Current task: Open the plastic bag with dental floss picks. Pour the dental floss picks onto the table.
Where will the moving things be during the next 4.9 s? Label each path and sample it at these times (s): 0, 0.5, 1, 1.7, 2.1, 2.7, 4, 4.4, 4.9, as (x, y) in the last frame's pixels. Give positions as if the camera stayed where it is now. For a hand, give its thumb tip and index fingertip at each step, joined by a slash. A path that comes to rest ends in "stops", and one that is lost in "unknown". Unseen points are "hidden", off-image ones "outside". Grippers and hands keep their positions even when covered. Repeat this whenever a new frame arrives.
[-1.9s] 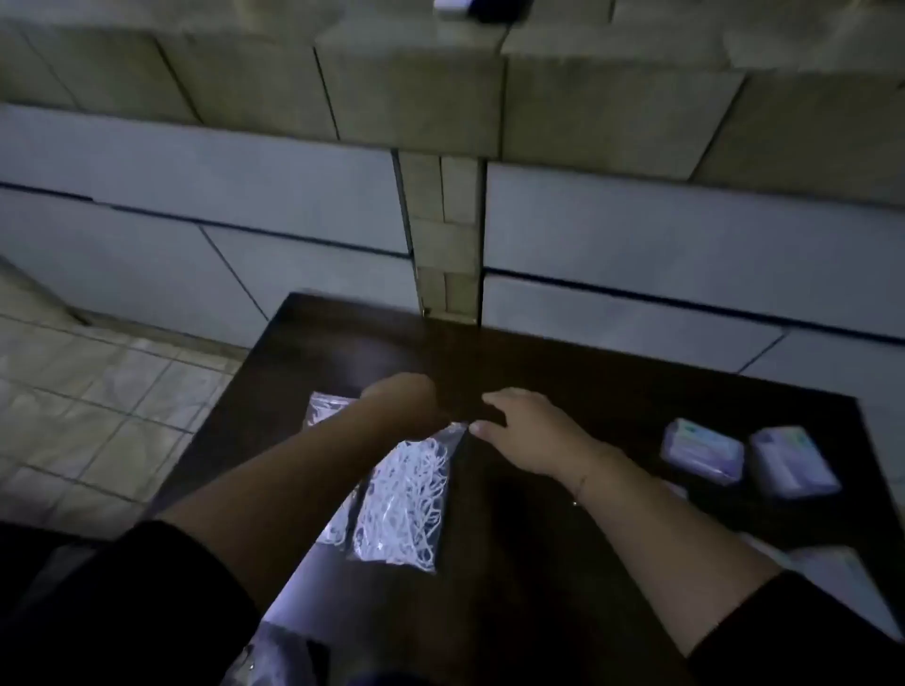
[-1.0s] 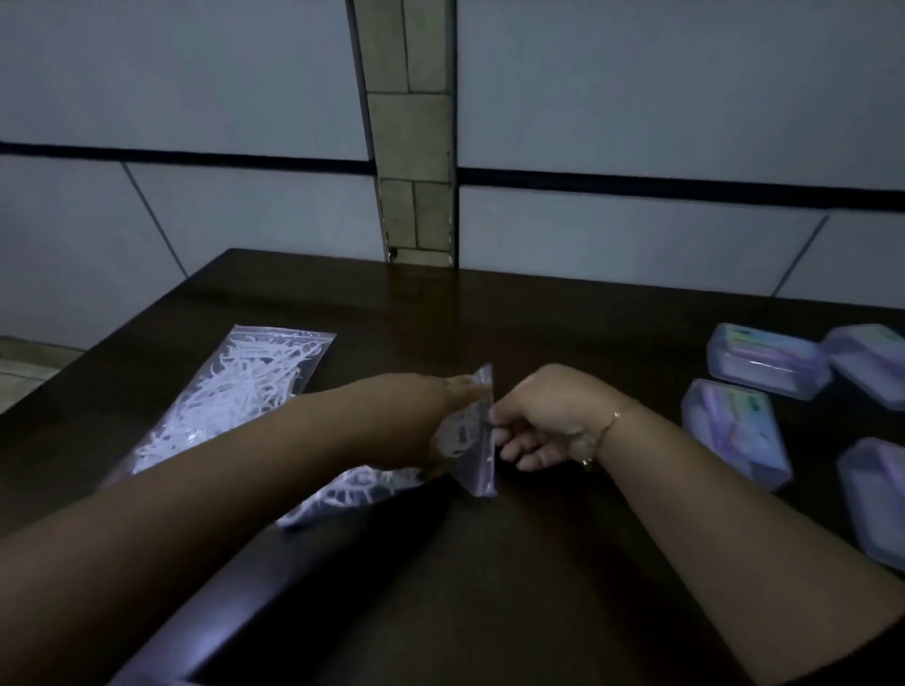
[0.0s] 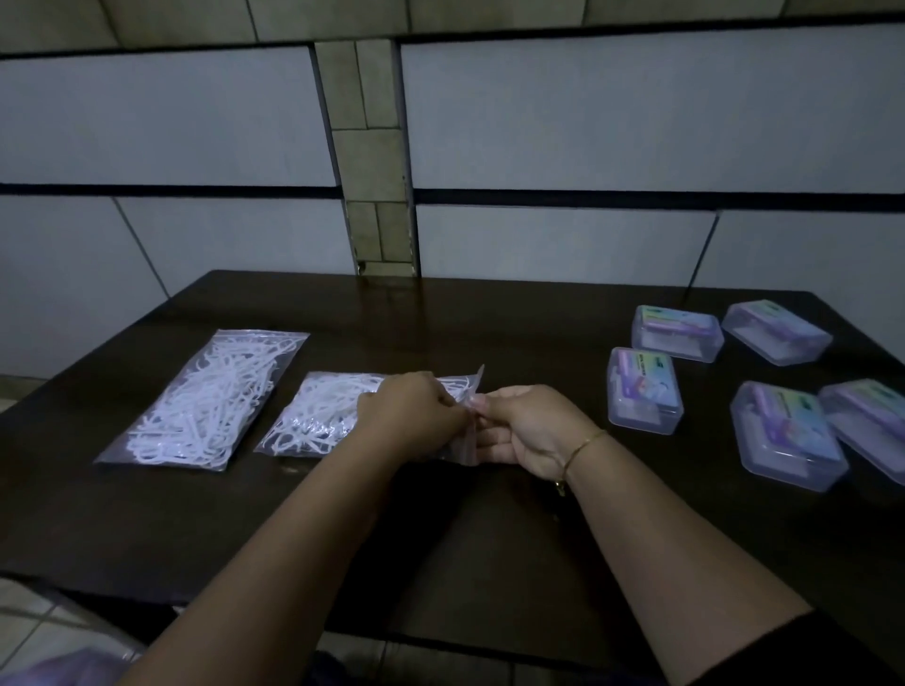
clear zip bag of floss picks: (368, 416) (372, 404) (376, 401) (400, 404) (396, 405) (369, 384) (348, 375) (347, 374) (335, 366)
heap of white floss picks: (339, 416) (343, 400) (344, 403) (416, 407) (414, 407) (401, 394) (386, 393) (401, 403) (412, 403)
left hand: (471, 401)/(446, 424) (465, 408)/(452, 431) (465, 388)/(452, 407) (458, 418)/(442, 357) (402, 457)/(401, 354) (383, 406)/(366, 354) (354, 409)/(352, 334) (354, 407)/(347, 330) (345, 399)/(340, 320)
right hand: (469, 402)/(459, 410) (469, 407)/(456, 416) (471, 407)/(470, 416) (497, 403)/(481, 366) (499, 393)/(482, 366) (476, 400)/(470, 385) (432, 427)/(431, 383) (430, 422)/(453, 396) (475, 406)/(482, 381)

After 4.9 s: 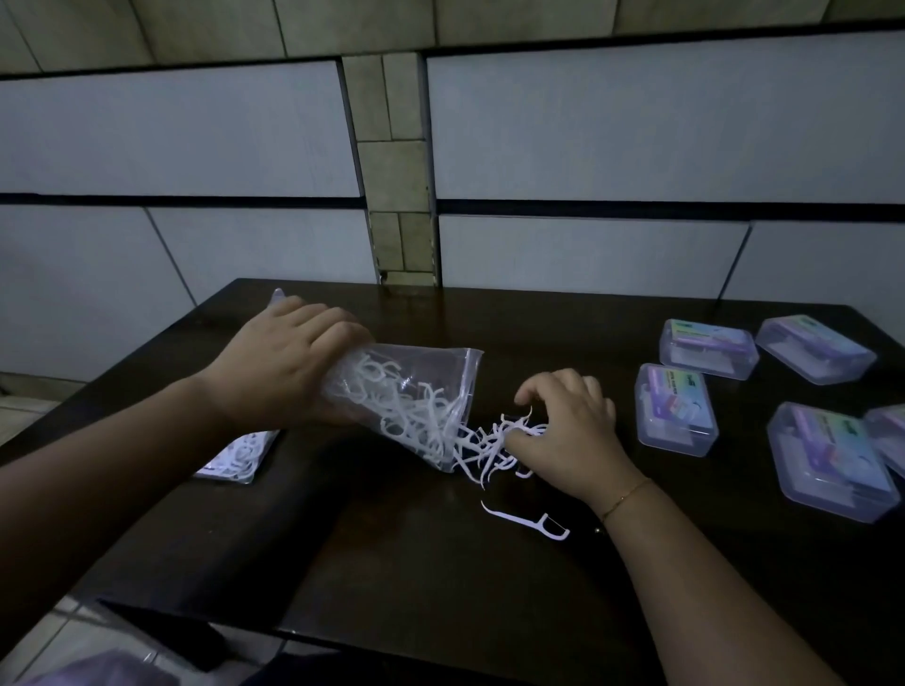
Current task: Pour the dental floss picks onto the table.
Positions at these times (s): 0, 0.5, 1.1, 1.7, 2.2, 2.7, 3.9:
clear zip bag of floss picks: (365, 385) (364, 378) (368, 376) (374, 369) (371, 365) (371, 361) (378, 353)
heap of white floss picks: (441, 423) (454, 425) (459, 428) (467, 427) (475, 439) (490, 440) (526, 462)
left hand: (372, 416)/(367, 335) (371, 408)/(365, 328) (380, 399)/(369, 324) (383, 396)/(378, 318) (377, 387)/(375, 310) (376, 383)/(374, 309) (382, 375)/(377, 299)
right hand: (501, 423)/(508, 398) (479, 433)/(483, 427) (469, 439)/(476, 440) (472, 425)/(480, 424) (495, 428)/(487, 413) (501, 425)/(504, 423) (459, 440)/(472, 417)

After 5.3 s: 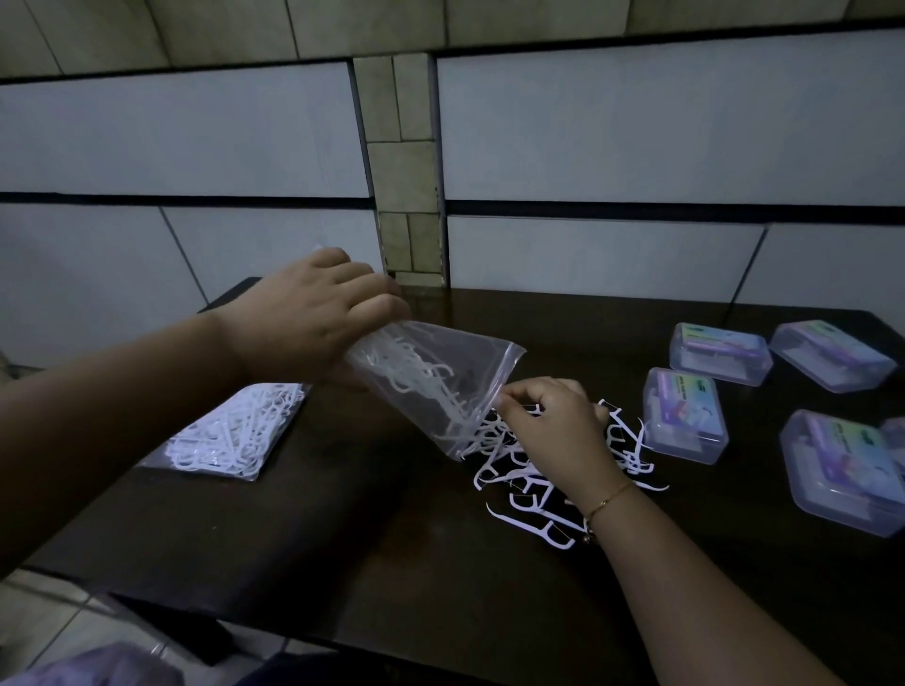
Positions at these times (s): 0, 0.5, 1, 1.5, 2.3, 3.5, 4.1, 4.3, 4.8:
clear zip bag of floss picks: (399, 359) (393, 346) (393, 348) (403, 338) (413, 352) (409, 328) (417, 331) (407, 323) (401, 323)
left hand: (387, 371)/(405, 304) (390, 366)/(407, 293) (386, 365)/(408, 295) (402, 363)/(413, 286) (400, 366)/(426, 293) (383, 331)/(419, 274) (407, 347)/(447, 265) (394, 342)/(436, 260) (395, 343)/(422, 262)
right hand: (493, 390)/(491, 401) (486, 419)/(483, 413) (469, 425)/(481, 403) (466, 419)/(477, 409) (452, 424)/(466, 430) (451, 438)/(472, 395) (464, 398)/(473, 419) (489, 408)/(487, 407) (494, 410)/(493, 411)

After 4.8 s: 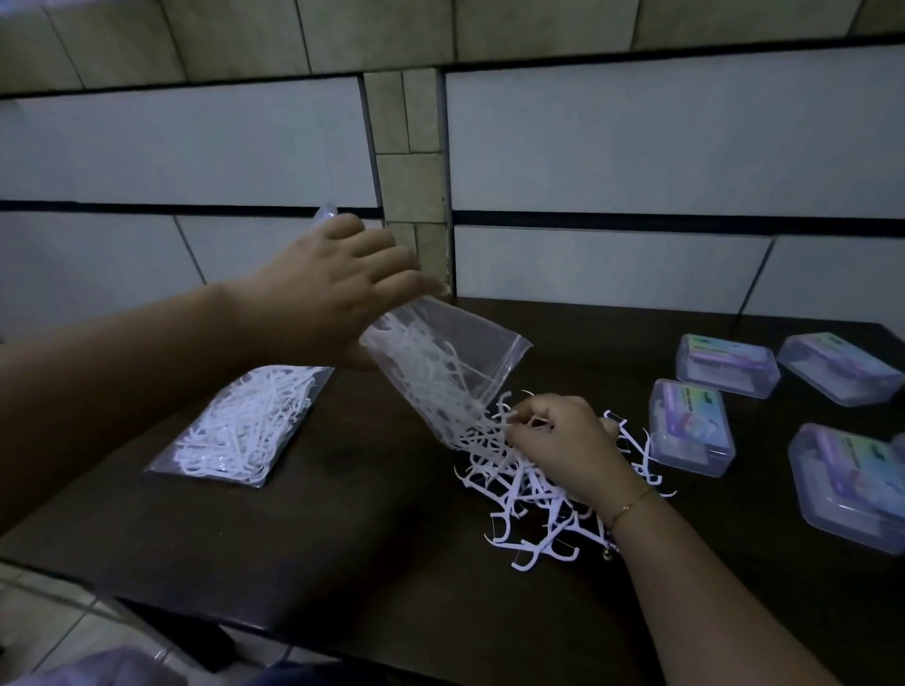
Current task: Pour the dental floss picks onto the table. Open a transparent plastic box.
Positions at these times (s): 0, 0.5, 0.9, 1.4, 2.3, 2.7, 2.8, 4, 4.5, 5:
clear zip bag of floss picks: (407, 332) (389, 336) (355, 406) (367, 405) stops
transparent hinged plastic box: (692, 427) (692, 427) (692, 427) (692, 427) (715, 460) (717, 505) (718, 506) (722, 512) (719, 503) (716, 496)
heap of white floss picks: (529, 481) (524, 482) (515, 475) (524, 475) (535, 452) stops
left hand: (401, 352)/(429, 273) (389, 355)/(406, 275) (364, 432)/(387, 353) (371, 457)/(403, 312) (632, 494)/(644, 443) (713, 531)/(671, 384) (720, 522)/(670, 377) (715, 531)/(643, 376) (712, 523)/(672, 474) (693, 504)/(666, 410)
right hand: (499, 420)/(498, 421) (492, 429)/(496, 423) (492, 428)/(490, 431) (517, 389)/(524, 384) (689, 453)/(700, 431) (704, 532)/(674, 463) (697, 533)/(671, 465) (716, 390)/(685, 390) (706, 389)/(677, 401) (730, 386)/(700, 341)

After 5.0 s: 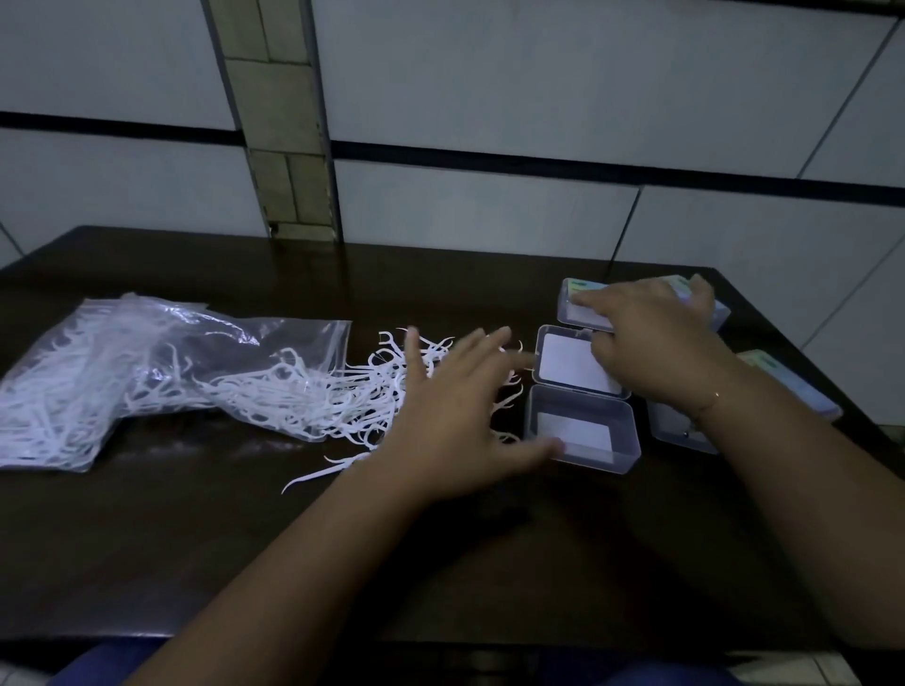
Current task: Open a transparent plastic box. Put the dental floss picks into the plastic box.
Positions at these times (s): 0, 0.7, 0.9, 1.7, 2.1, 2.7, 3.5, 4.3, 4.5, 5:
white floss pick: hidden hidden hidden (510, 367) (585, 387) (569, 439) (569, 439) hidden hidden hidden
white floss pick: hidden hidden hidden hidden (399, 327) (509, 318) (588, 406) hidden hidden hidden
small bunch of white floss picks: hidden hidden hidden (435, 483) (435, 483) (435, 483) (435, 483) (435, 483) (448, 472) (429, 454)
left hand: (563, 433)/(542, 348) (419, 433)/(369, 415) (435, 423)/(374, 398) (381, 355)/(379, 359) (394, 333)/(390, 333) (507, 333)/(513, 345) (581, 406)/(582, 402) (467, 485)/(401, 428) (458, 494)/(372, 409) (404, 425)/(389, 436)
right hand: (598, 323)/(575, 281) (449, 434)/(460, 389) (441, 427)/(455, 391) (514, 348)/(507, 337) (622, 350)/(606, 353) (583, 403)/(583, 371) (625, 399)/(621, 367) (470, 436)/(464, 395) (463, 427)/(477, 386) (498, 436)/(515, 435)

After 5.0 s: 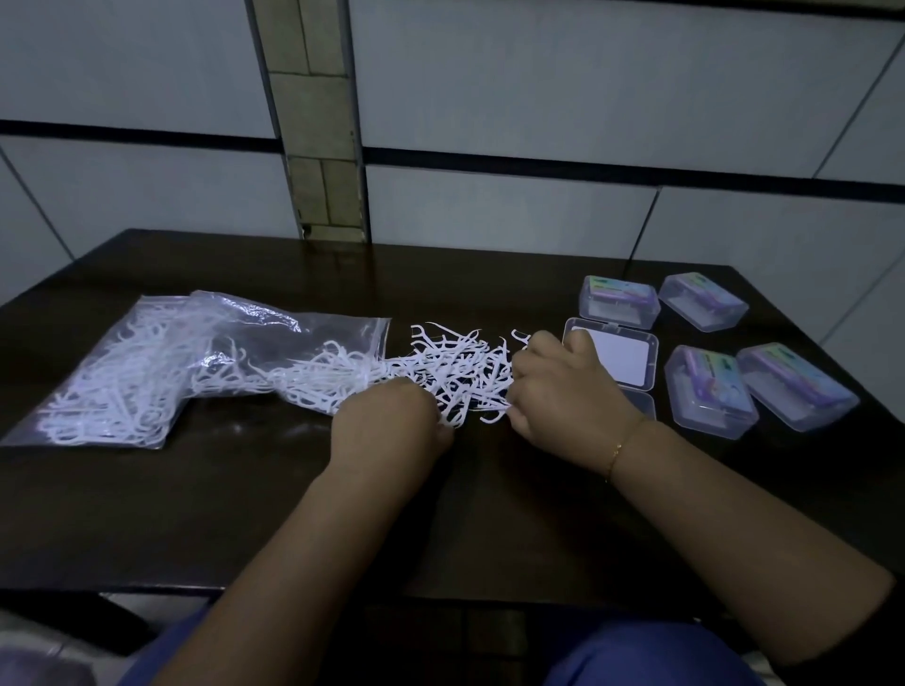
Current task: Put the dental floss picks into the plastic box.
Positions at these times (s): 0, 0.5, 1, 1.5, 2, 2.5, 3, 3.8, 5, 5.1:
white floss pick: (506, 407) (506, 383) (595, 398) (618, 425) hidden hidden hidden hidden hidden hidden
small bunch of white floss picks: (466, 437) (448, 419) (429, 401) (626, 374) (608, 422) (603, 415) (609, 412) (599, 402) hidden hidden
left hand: (443, 410)/(428, 421) (442, 418)/(430, 432) (442, 380)/(429, 390) (618, 377)/(616, 385) (594, 407)/(597, 386) (596, 401)/(595, 390) (605, 404)/(593, 375) (593, 372)/(588, 365) (453, 415)/(421, 390) (448, 407)/(428, 404)
right hand: (529, 422)/(545, 420) (510, 373)/(501, 373) (597, 387)/(596, 396) (654, 382)/(647, 372) (645, 390)/(638, 386) (619, 401)/(614, 396) (620, 410)/(619, 401) (628, 407)/(626, 410) (501, 382)/(491, 351) (499, 379)/(490, 362)

